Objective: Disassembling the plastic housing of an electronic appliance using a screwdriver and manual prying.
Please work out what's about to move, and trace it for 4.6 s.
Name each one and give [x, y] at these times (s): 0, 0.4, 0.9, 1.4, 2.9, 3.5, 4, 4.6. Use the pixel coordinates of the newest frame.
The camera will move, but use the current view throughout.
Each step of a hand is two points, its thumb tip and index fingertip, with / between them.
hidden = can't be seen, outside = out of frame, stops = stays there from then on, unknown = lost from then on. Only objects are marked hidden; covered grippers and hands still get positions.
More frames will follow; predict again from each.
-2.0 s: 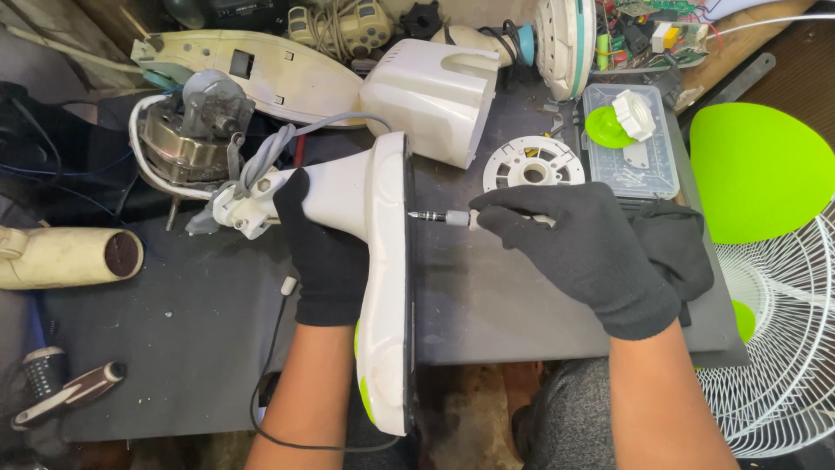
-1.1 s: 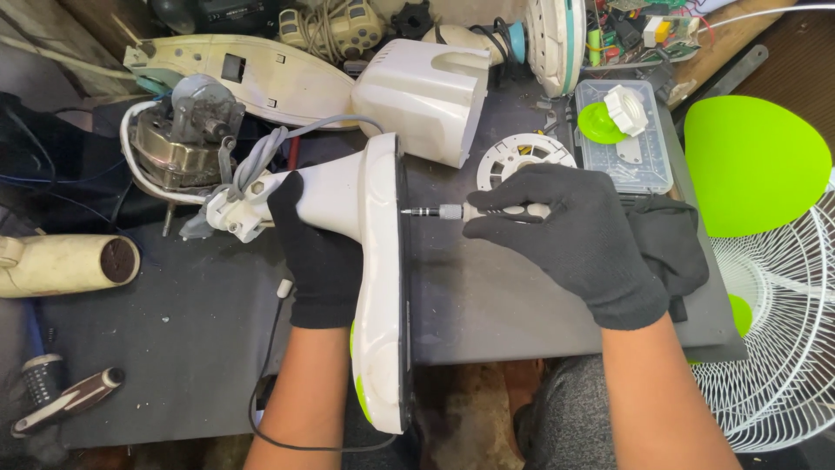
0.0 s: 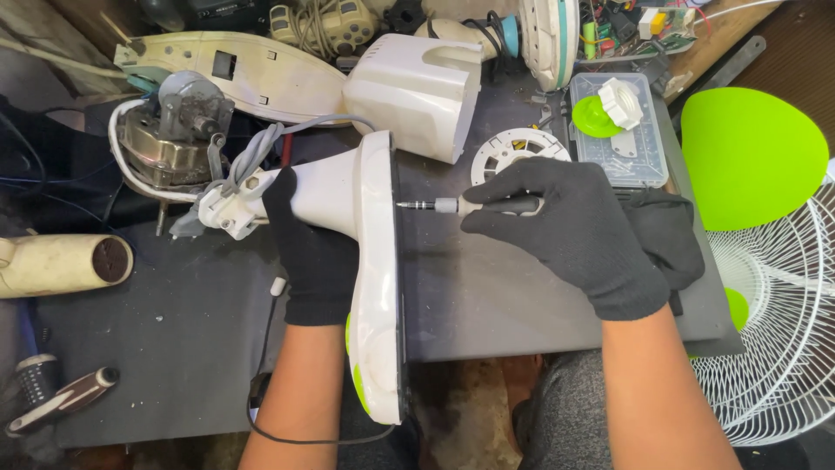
left hand: [288, 175]/[318, 148] [288, 174]/[321, 146] [288, 173]/[325, 145] [287, 173]/[318, 145] [282, 174]/[327, 146] [298, 174]/[347, 154] stops
right hand: [467, 219]/[471, 197] [473, 196]/[467, 189] [482, 189]/[469, 181] [489, 180]/[465, 188] [478, 196]/[470, 183] [485, 195]/[474, 181] [482, 185]/[469, 198] [479, 201]/[466, 184]

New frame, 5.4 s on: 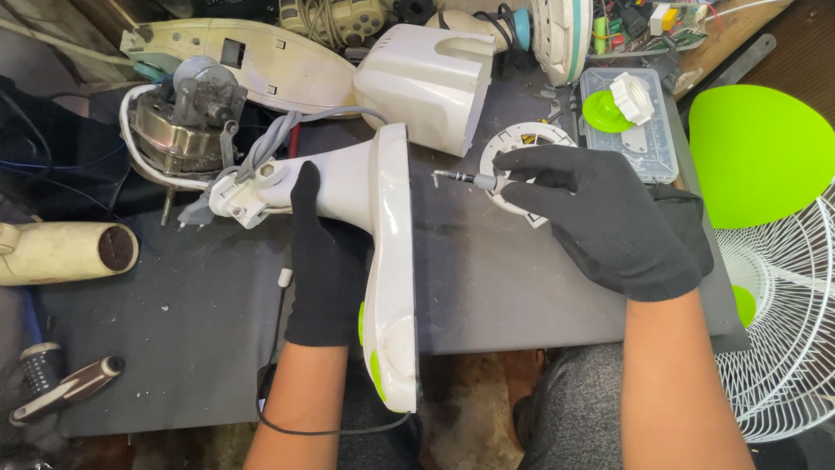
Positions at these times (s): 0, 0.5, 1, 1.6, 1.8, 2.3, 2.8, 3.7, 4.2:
white fan base with neck and black underside: [382, 235] [382, 233] [394, 220] [396, 176] stops
grey and black precision screwdriver: [497, 184] [551, 162] [532, 171] [511, 189] [504, 194] [505, 203] [506, 231] [533, 252] [533, 252]
small silver screw: [434, 180] [499, 131] [493, 140] [446, 179] [437, 189] hidden hidden hidden hidden
left hand: [310, 168]/[357, 151] [309, 168]/[360, 155] [324, 177]/[373, 230] [426, 204]/[410, 186] [434, 203]/[425, 176] [427, 205]/[429, 195] [471, 214]/[468, 210] [515, 233]/[511, 234] [520, 234]/[517, 232]
right hand: [524, 200]/[501, 170] [568, 155]/[544, 154] [537, 169]/[522, 165] [488, 190]/[487, 175] [479, 197]/[482, 181] [488, 207]/[485, 205] [492, 241]/[504, 235] [591, 146]/[611, 106] [579, 120]/[621, 64]

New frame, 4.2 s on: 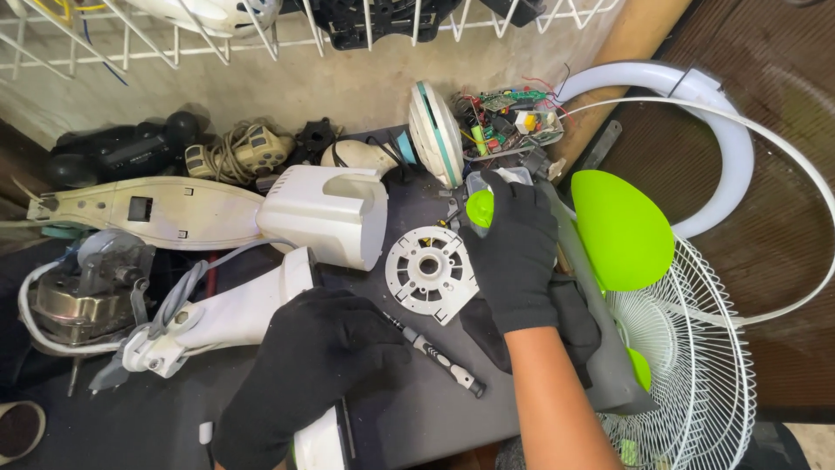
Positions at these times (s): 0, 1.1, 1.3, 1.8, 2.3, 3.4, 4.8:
round green cap: [480, 209] [389, 230] stops
screwdriver bit case with clear lid: [501, 196] [501, 196] [501, 196] [501, 196] [504, 218] [520, 219] [509, 216]
right hand: [466, 218]/[486, 172] [436, 242]/[426, 211] [510, 238]/[503, 218] [474, 274]/[513, 210] [486, 241]/[526, 187] [479, 218]/[475, 180] [519, 272]/[521, 235]

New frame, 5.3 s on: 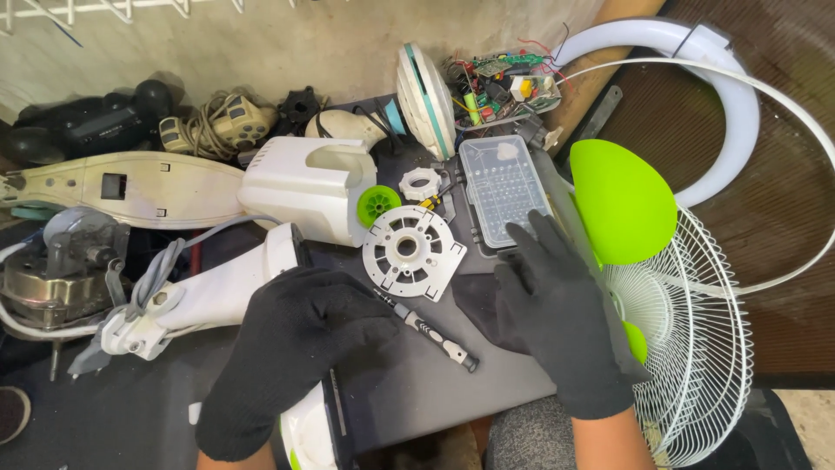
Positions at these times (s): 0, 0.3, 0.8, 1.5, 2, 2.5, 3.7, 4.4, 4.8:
small silver screw: hidden hidden hidden hidden hidden hidden [517, 240] [595, 228] [553, 222]
left hand: [384, 324]/[390, 318] [386, 324]/[388, 318] [375, 319]/[389, 317] [355, 312]/[383, 302] [366, 310]/[381, 294] [370, 306]/[385, 290] stops
right hand: [503, 266]/[509, 228] [486, 277]/[484, 242] [430, 305]/[420, 278] [379, 321]/[377, 301] [379, 312]/[382, 310] [447, 274]/[438, 259] [524, 248]/[507, 237] [604, 238]/[586, 212] [563, 229]/[543, 215]

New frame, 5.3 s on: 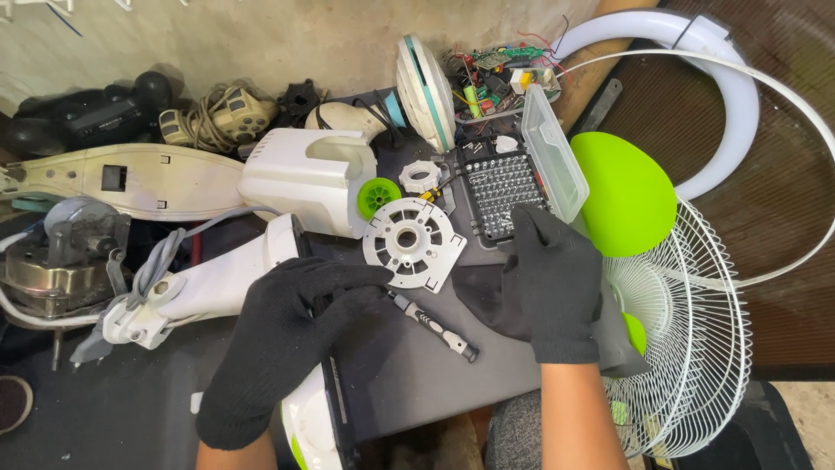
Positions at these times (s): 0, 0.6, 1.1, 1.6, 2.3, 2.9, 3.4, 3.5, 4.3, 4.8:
white fan base with neck and black underside: [261, 270] [261, 270] [261, 270] [261, 270] [261, 270] [261, 270] [261, 270] [261, 270] [280, 315] [256, 318]
grey and black precision screwdriver: [429, 322] [429, 322] [429, 322] [429, 322] [423, 324] [415, 314] [397, 303] [387, 303] [352, 321] [361, 314]
left hand: [372, 292]/[386, 277] [369, 295]/[385, 278] [370, 295]/[384, 278] [366, 293]/[381, 276] [364, 289]/[378, 276] [329, 287]/[329, 268] [306, 288]/[269, 273] [301, 286]/[264, 272] [330, 338]/[189, 274] [321, 350]/[159, 288]
right hand: [522, 254]/[516, 211] [517, 220]/[513, 209] [516, 220]/[512, 209] [500, 243]/[490, 228] [420, 311]/[422, 305] [405, 335]/[411, 295] [399, 308]/[397, 305] [395, 317]/[388, 321] [341, 330]/[332, 320] [333, 305]/[334, 286]

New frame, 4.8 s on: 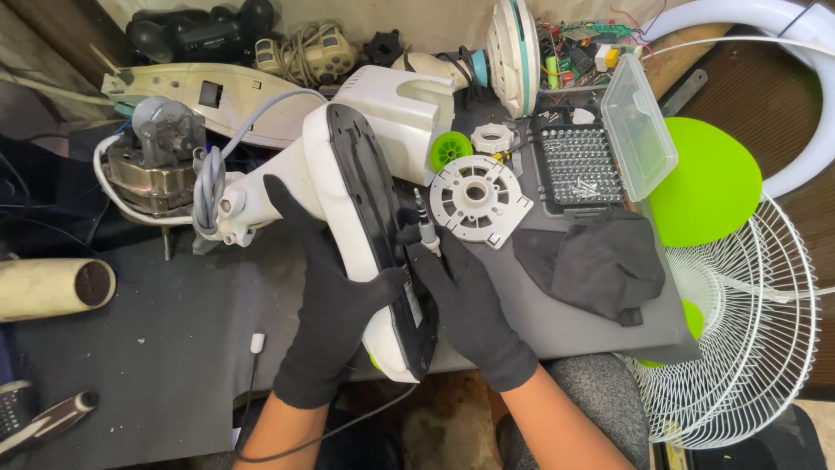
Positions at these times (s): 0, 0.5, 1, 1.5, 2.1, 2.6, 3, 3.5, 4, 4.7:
white fan base with neck and black underside: [352, 225] [353, 237] [355, 229] [350, 234] [353, 229] [350, 209] [345, 187] stops
grey and black precision screwdriver: [434, 248] [447, 236] [424, 242] [421, 204] [478, 273] [498, 300] [497, 289] [496, 278] stops
left hand: [406, 265]/[268, 184] [403, 274]/[267, 193] [403, 275]/[267, 185] [402, 278]/[272, 187] [404, 273]/[274, 183] [402, 248]/[279, 171] [404, 231]/[286, 158] [401, 231]/[289, 160] stops
right hand: [412, 233]/[407, 222] [454, 225]/[437, 250] [425, 253]/[424, 225] [422, 219]/[404, 191] [485, 284]/[473, 273] [508, 304]/[506, 297] [508, 295]/[498, 285] [503, 290]/[493, 281] [505, 285]/[502, 274] [509, 287]/[506, 274]

